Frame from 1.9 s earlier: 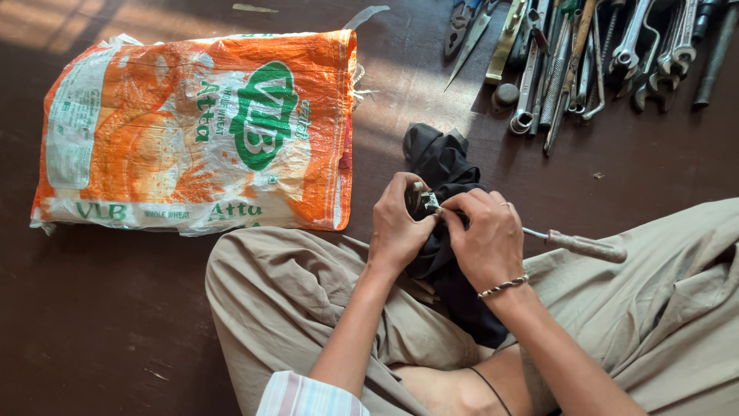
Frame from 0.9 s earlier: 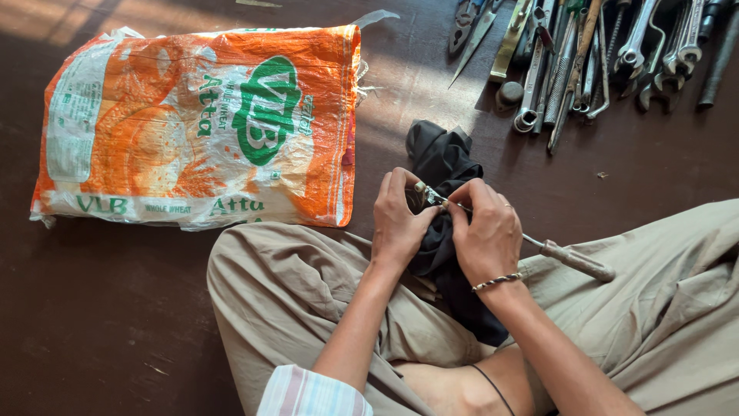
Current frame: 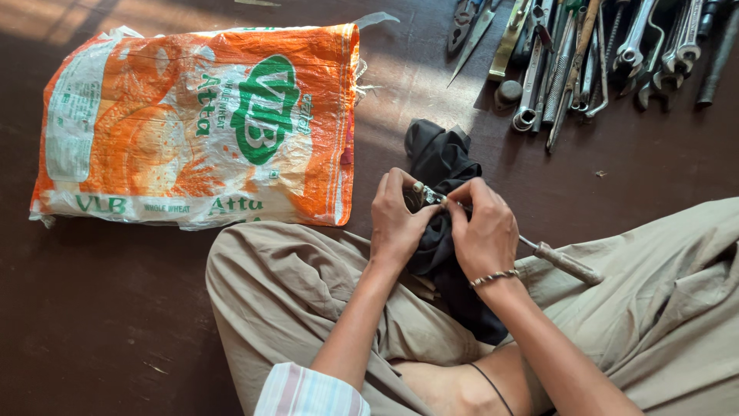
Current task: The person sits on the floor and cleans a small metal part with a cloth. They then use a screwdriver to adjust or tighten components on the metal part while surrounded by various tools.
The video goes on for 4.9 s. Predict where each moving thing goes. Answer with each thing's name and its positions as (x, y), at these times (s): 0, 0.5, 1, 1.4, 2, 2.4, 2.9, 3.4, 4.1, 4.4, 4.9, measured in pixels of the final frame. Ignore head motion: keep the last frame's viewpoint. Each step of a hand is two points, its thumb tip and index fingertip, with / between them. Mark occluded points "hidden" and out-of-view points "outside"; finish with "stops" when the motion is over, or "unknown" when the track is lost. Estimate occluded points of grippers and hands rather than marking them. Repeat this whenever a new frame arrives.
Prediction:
screwdriver with pale handle: (527, 243) (530, 238) (527, 239) (526, 241) (527, 238) (531, 236) (533, 240) (537, 218) (527, 246) (531, 251) (544, 249)
left hand: (440, 201)/(412, 185) (440, 206)/(413, 189) (436, 200)/(412, 187) (439, 206)/(413, 190) (440, 207)/(415, 188) (440, 208)/(416, 189) (440, 202)/(415, 186) (441, 211)/(428, 181) (438, 208)/(420, 171) stops
right hand: (452, 200)/(458, 200) (450, 197)/(458, 196) (446, 201)/(452, 200) (447, 199)/(454, 198) (448, 196)/(453, 195) (448, 200)/(454, 198) (446, 206)/(451, 201) (458, 197)/(458, 194) (453, 199)/(450, 199) (457, 198)/(458, 193) (469, 195)/(462, 191)

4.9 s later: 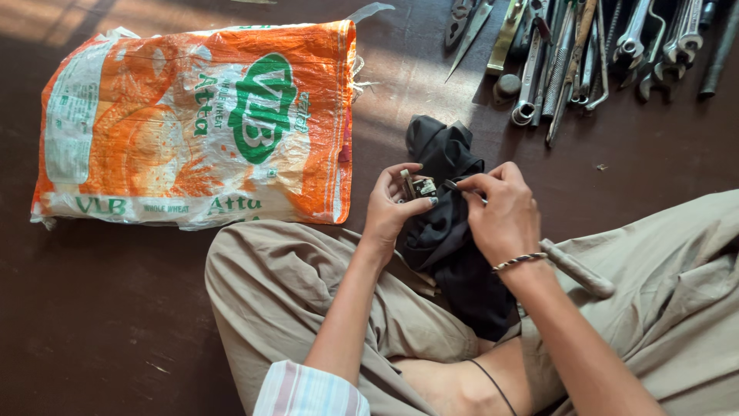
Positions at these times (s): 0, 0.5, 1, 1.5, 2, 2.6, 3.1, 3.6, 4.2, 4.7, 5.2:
screwdriver with pale handle: (545, 245) (579, 236) (548, 212) (547, 192) (543, 216) (535, 236) (537, 231) (534, 237) (534, 237) (529, 249) (534, 250)
left hand: (431, 203)/(417, 166) (434, 203)/(419, 168) (439, 204)/(431, 176) (441, 204)/(437, 178) (437, 202)/(434, 181) (439, 199)/(431, 178) stops
right hand: (469, 190)/(462, 187) (495, 183)/(492, 177) (464, 191)/(459, 185) (459, 191)/(454, 190) (454, 201)/(447, 196) (456, 195)/(453, 188) (458, 195)/(453, 188) (458, 195)/(453, 190) (459, 200)/(450, 192) (453, 200)/(449, 191) (458, 194)/(455, 184)

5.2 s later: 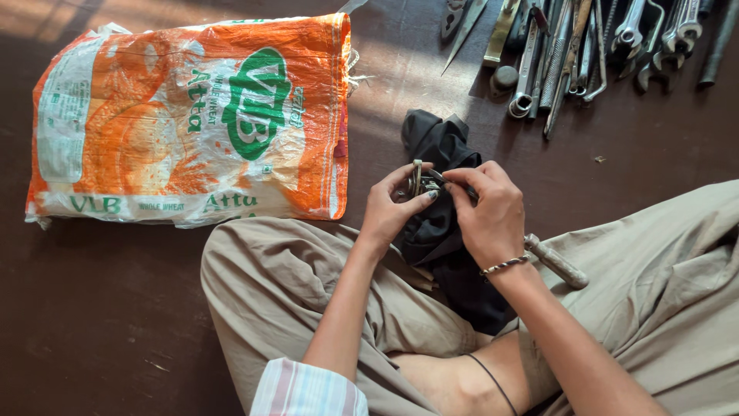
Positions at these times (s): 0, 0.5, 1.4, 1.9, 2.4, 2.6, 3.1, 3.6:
screwdriver with pale handle: (529, 240) (528, 234) (524, 244) (523, 252) (528, 232) (527, 235) (519, 257) (550, 275)
right hand: (451, 185)/(448, 174) (451, 188)/(448, 179) (447, 191)/(443, 184) (445, 188)/(442, 178) (442, 188)/(438, 181) (442, 192)/(438, 186) (442, 194)/(438, 186) (450, 183)/(451, 169)

